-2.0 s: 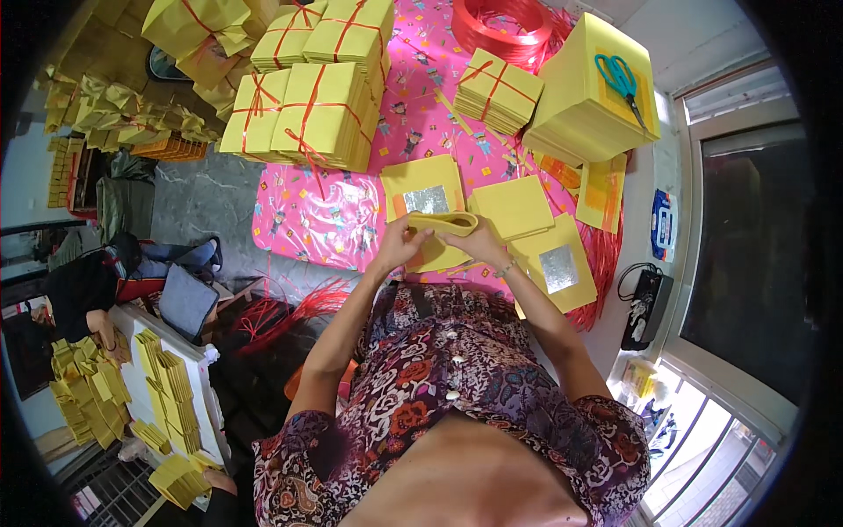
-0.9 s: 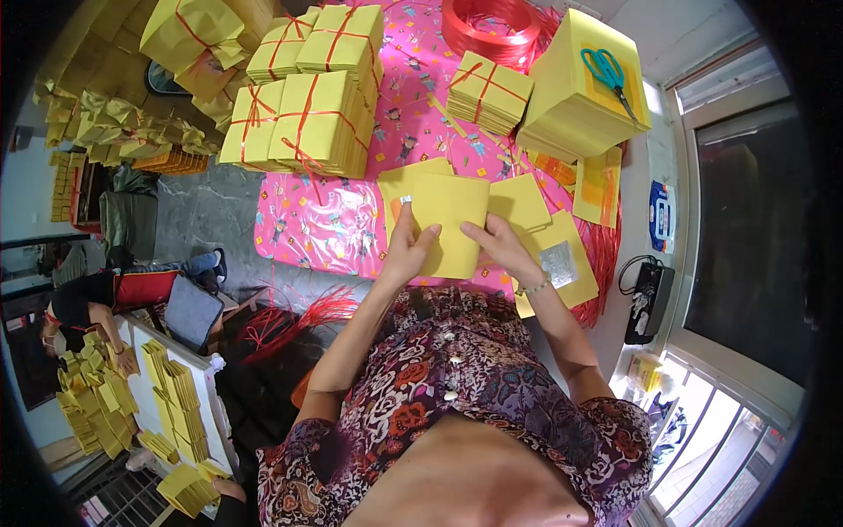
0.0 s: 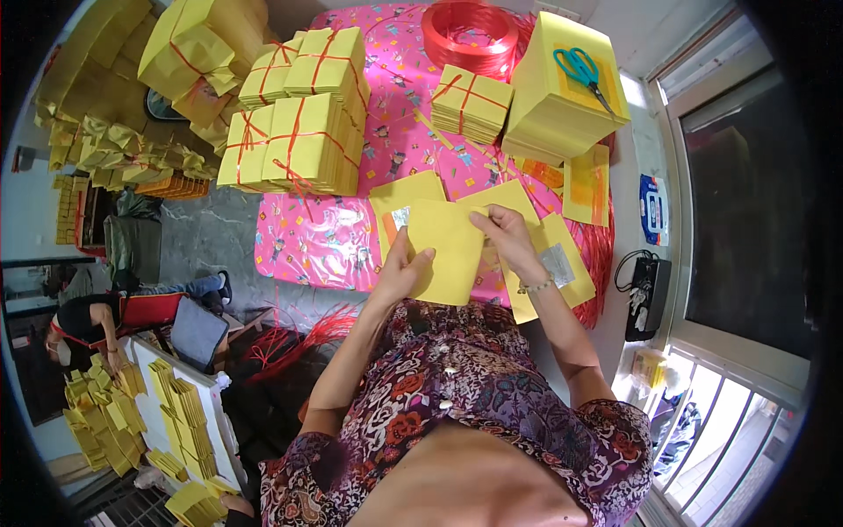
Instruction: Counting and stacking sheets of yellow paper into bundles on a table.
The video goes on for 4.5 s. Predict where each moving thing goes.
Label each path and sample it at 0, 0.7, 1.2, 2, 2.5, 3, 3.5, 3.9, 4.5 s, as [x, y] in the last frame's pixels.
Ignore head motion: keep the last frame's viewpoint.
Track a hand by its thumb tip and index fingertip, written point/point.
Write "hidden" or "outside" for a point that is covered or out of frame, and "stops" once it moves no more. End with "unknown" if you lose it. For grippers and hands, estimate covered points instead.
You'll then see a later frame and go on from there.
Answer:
folded bunch of plain yellow paper: [444, 250] [443, 244] [430, 248] [484, 215] [496, 216] [497, 220] [494, 212] stops
bunch of yellow sheets with silver foil squares: [398, 208] [398, 208] [398, 208] [398, 208] [398, 208] [398, 208] [398, 208] [398, 208] [408, 229]
left hand: [432, 250]/[425, 221] [429, 241]/[420, 212] [418, 244]/[412, 219] [458, 213]/[458, 199] [471, 208]/[462, 195] [475, 215]/[469, 201] [414, 235]/[413, 225] [421, 278]/[418, 259] [415, 264]/[414, 256]
right hand: [471, 216]/[466, 218] [467, 239]/[459, 243] [450, 271]/[443, 272] [513, 213]/[514, 207] [519, 224]/[528, 223] [517, 233]/[534, 229] [529, 215]/[540, 203] [462, 268]/[461, 257] [455, 273]/[461, 260]

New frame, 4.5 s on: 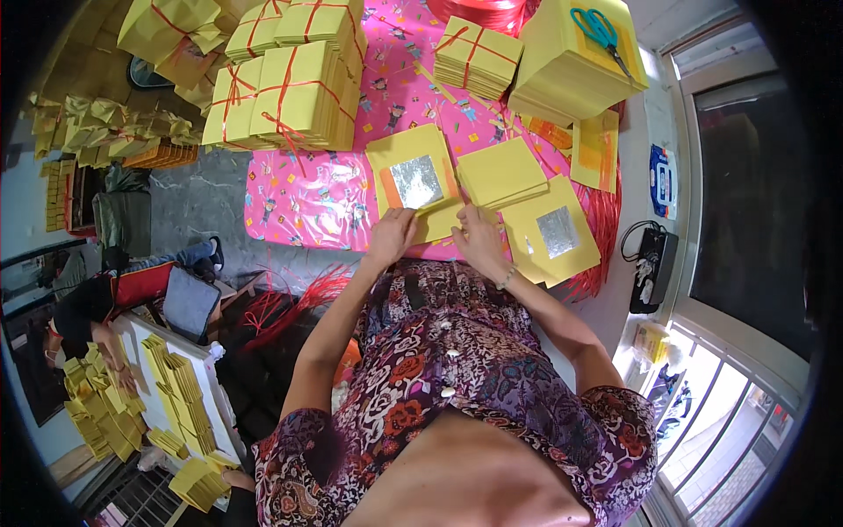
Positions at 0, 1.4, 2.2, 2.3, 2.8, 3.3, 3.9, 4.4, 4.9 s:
bunch of yellow sheets with silver foil squares: [415, 182] [414, 179] [410, 170] [409, 170] [412, 153] [403, 172] [414, 181] [412, 194] [406, 171]
left hand: [415, 222]/[414, 214] [425, 243]/[425, 217] [403, 217]/[403, 213] [405, 219]/[404, 215] [395, 199]/[385, 183] [398, 152]/[380, 133] [386, 147]/[376, 139] [373, 169]/[360, 154] [391, 186]/[390, 175]
right hand: [458, 232]/[463, 218] [463, 217]/[463, 214] [440, 183]/[440, 184] [438, 180]/[436, 183] [441, 193]/[439, 173] [429, 204]/[426, 179] [449, 235]/[454, 210] [452, 226]/[450, 209] [438, 204]/[443, 193]

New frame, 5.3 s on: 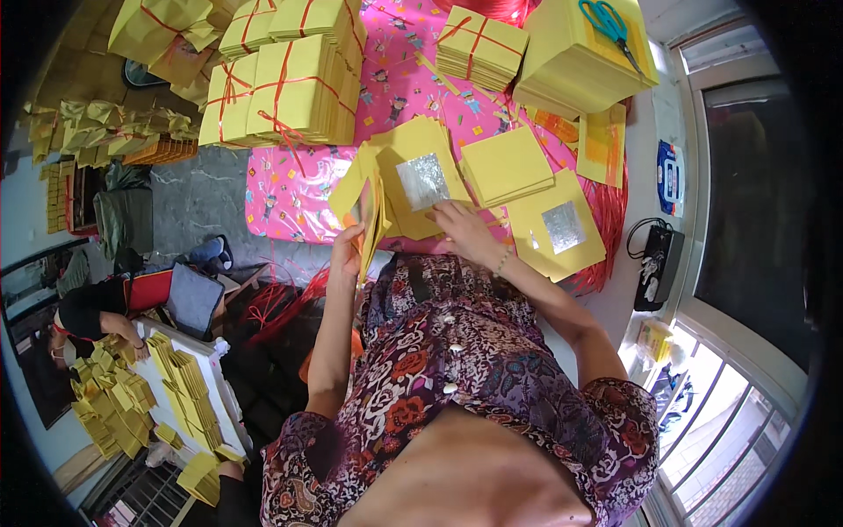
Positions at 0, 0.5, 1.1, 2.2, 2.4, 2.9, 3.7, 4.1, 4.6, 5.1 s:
bunch of yellow sheets with silver foil squares: [365, 206] [347, 216] [387, 205] [386, 180] [393, 186] [393, 183] [388, 169] [393, 172] [397, 177] [398, 180]
left hand: [360, 224]/[372, 216] [338, 224]/[355, 210] [374, 214]/[385, 209] [378, 204]/[396, 195] [383, 202]/[399, 194] [379, 196]/[386, 189] [384, 187]/[399, 178] [390, 188]/[406, 182] [389, 194]/[405, 187] [387, 196]/[398, 189]
right hand: [441, 246]/[432, 215] [429, 215]/[424, 207] [431, 226]/[427, 207] [440, 194]/[440, 184] [448, 181]/[447, 175] [463, 174]/[470, 167] [450, 194]/[450, 191] [452, 186]/[447, 187] [456, 191]/[462, 184] [462, 186]/[455, 181]

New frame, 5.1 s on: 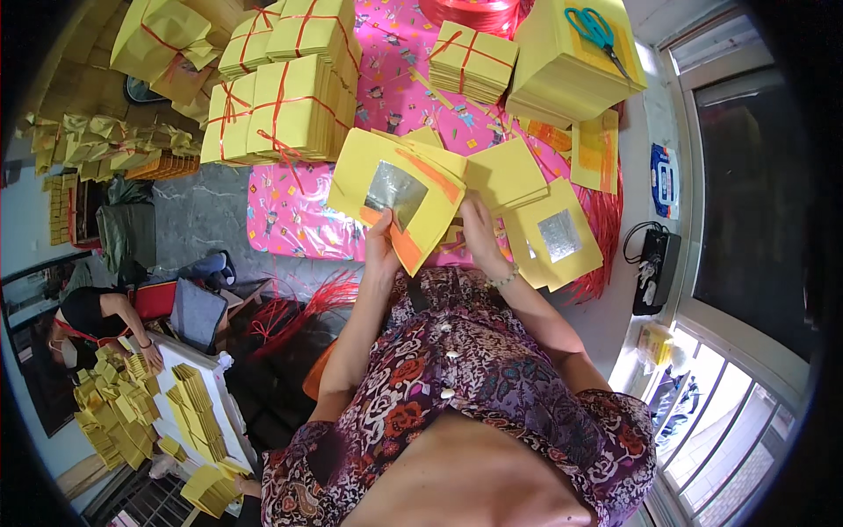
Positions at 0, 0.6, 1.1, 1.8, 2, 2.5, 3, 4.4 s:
bunch of yellow sheets with silver foil squares: [395, 195] [398, 201] [404, 196] [417, 206] [421, 206] [421, 209] [421, 206] [413, 215]
left hand: [384, 210]/[395, 203] [385, 212]/[391, 207] [390, 204]/[388, 199] [377, 205]/[362, 176] [384, 211]/[374, 186] [386, 208]/[382, 202] [386, 209]/[383, 207] [377, 218]/[366, 206]
right hand: [457, 199]/[450, 195] [440, 218]/[448, 226] [437, 209]/[446, 191] [461, 228]/[463, 215] [458, 226]/[461, 214] [454, 227]/[457, 217] [466, 225]/[463, 208] [457, 221]/[459, 214]

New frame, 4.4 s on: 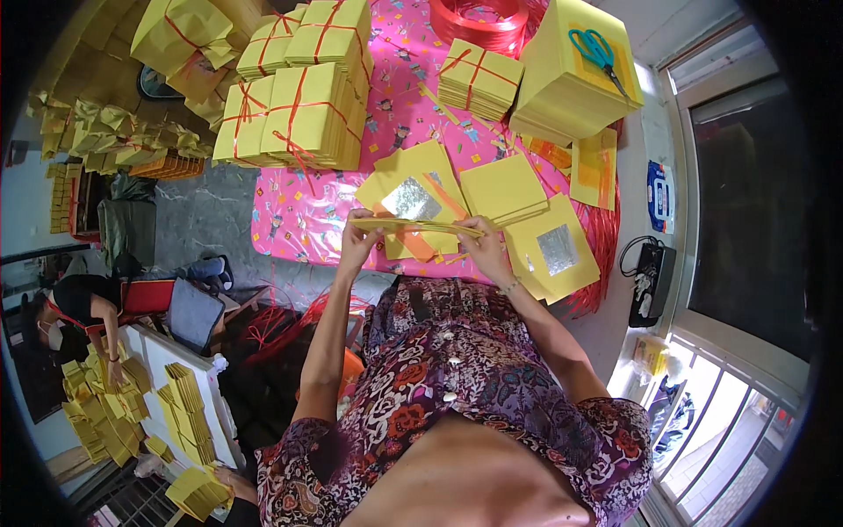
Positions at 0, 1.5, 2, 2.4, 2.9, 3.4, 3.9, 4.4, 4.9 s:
bunch of yellow sheets with silver foil squares: [416, 225] [438, 182] [443, 180] [445, 202] [458, 211] [457, 204] [453, 189] [466, 206] [467, 216]
left hand: [381, 227]/[371, 215] [428, 203]/[429, 187] [429, 204]/[432, 196] [417, 202]/[415, 183] [433, 201]/[428, 178] [435, 185]/[432, 169] [427, 177]/[413, 168] [439, 196]/[426, 171] [441, 199]/[431, 173]
right hand: [459, 233]/[461, 226] [441, 217]/[444, 186] [441, 221]/[447, 185] [460, 210]/[483, 173] [472, 211]/[473, 187] [466, 197]/[467, 183] [450, 259]/[433, 250] [489, 188]/[494, 163] [487, 188]/[479, 177]

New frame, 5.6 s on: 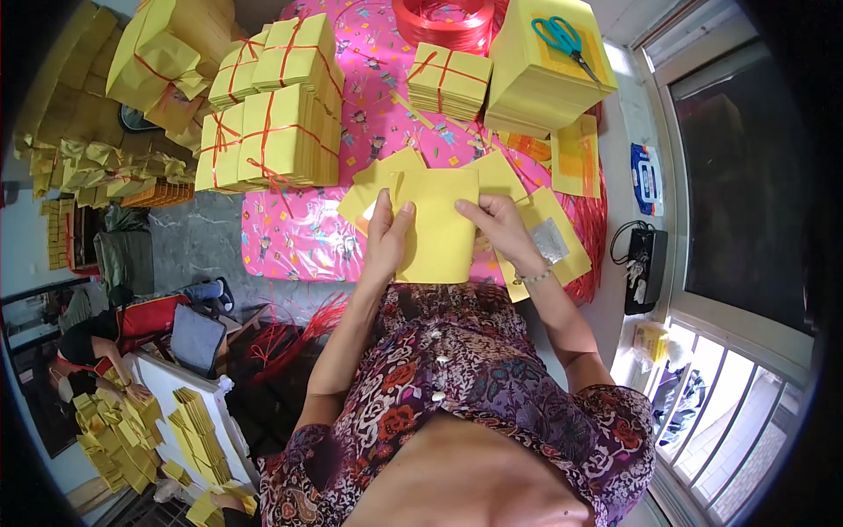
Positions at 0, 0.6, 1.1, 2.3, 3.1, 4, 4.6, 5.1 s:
bunch of yellow sheets with silver foil squares: [436, 225] [435, 219] [427, 211] [484, 195] [481, 186] stops
loose yellow sheets with silver foil and orange stripes: [371, 196] [371, 196] [371, 196] [371, 196] [390, 211] [392, 192] [391, 201] [419, 185]
left hand: [410, 203]/[407, 182] [405, 198]/[402, 181] [402, 196]/[398, 176] [446, 185]/[445, 186] [374, 222]/[360, 225] [415, 234]/[404, 210] [399, 222]/[381, 218] [437, 233]/[427, 205]
right hand: [458, 201]/[450, 209] [452, 230]/[450, 246] [452, 249]/[445, 254] [511, 200]/[524, 201] [421, 229]/[425, 201] [430, 230]/[429, 207] [427, 234]/[426, 209] [422, 251]/[424, 220]

